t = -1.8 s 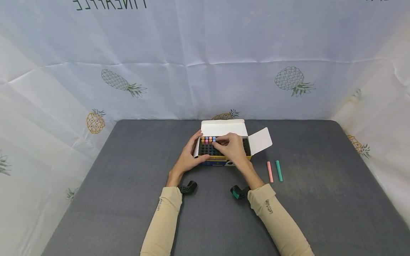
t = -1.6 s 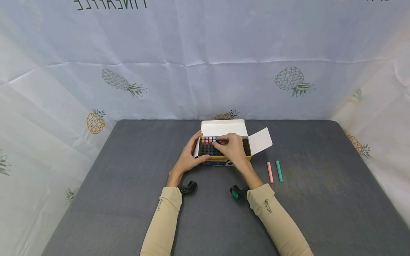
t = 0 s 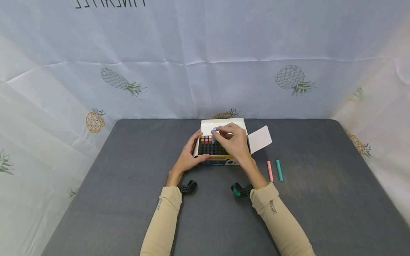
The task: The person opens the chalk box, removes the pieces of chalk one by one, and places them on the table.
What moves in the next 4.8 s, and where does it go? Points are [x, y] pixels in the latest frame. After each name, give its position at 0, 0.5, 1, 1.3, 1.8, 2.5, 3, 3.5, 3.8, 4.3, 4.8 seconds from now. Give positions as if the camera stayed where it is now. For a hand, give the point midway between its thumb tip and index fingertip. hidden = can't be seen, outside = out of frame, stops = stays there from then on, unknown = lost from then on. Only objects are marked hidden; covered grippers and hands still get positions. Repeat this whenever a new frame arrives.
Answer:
blue chalk stick: [214, 136] [215, 145] [226, 158] [233, 163] [256, 166] [289, 169] stops
right hand: [213, 132] [215, 142] [226, 156] [233, 162] [258, 165] [291, 166] [292, 163] [289, 161] [288, 163] [287, 162] [286, 157]

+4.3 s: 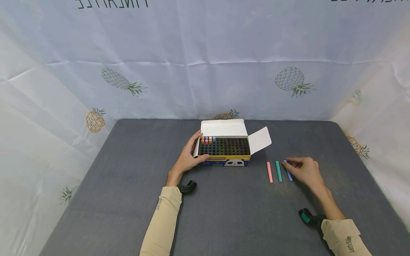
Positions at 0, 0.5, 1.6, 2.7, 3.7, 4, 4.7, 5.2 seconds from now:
right hand: [287, 163] [285, 157] [246, 139] [213, 139] [213, 139] [214, 135] [213, 132] [217, 136]

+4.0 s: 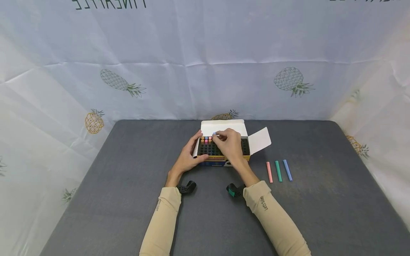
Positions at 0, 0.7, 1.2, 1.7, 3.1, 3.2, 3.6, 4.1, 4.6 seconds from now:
blue chalk stick: [214, 136] [214, 137] [216, 141] [218, 150] [268, 170] [275, 169] [297, 169] stops
right hand: [213, 136] [213, 132] [216, 136] [217, 148] [271, 168] [277, 168] [298, 168] [298, 164] [297, 162]

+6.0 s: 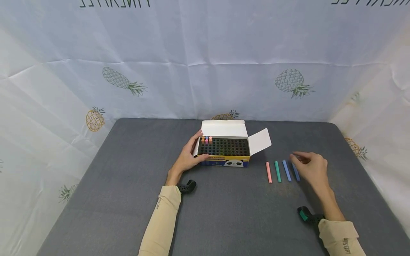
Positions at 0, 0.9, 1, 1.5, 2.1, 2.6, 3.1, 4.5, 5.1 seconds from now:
orange-brown chalk stick: [210, 137] [210, 137] [210, 137] [210, 137] [210, 137] [210, 137] [211, 137] [209, 139] [212, 152]
right hand: [295, 156] [257, 128] [250, 128] [219, 135] [210, 141] [210, 142] [209, 140] [207, 137] [212, 148]

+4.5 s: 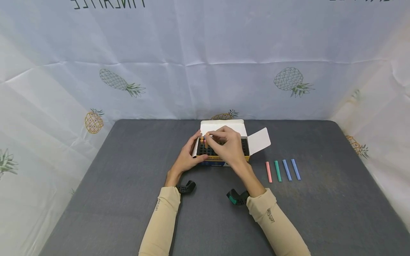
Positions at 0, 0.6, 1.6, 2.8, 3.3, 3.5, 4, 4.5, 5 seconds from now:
orange-brown chalk stick: [208, 140] [211, 153] [240, 163] [302, 169] [307, 169] stops
right hand: [206, 137] [210, 150] [240, 159] [304, 164] [308, 162] [306, 160] [306, 161] [306, 161] [305, 155]

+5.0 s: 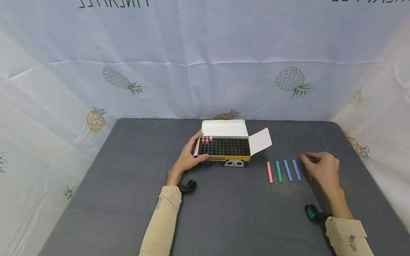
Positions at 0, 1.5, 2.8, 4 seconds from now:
right hand: [306, 156] [242, 123] [210, 139] [209, 133]

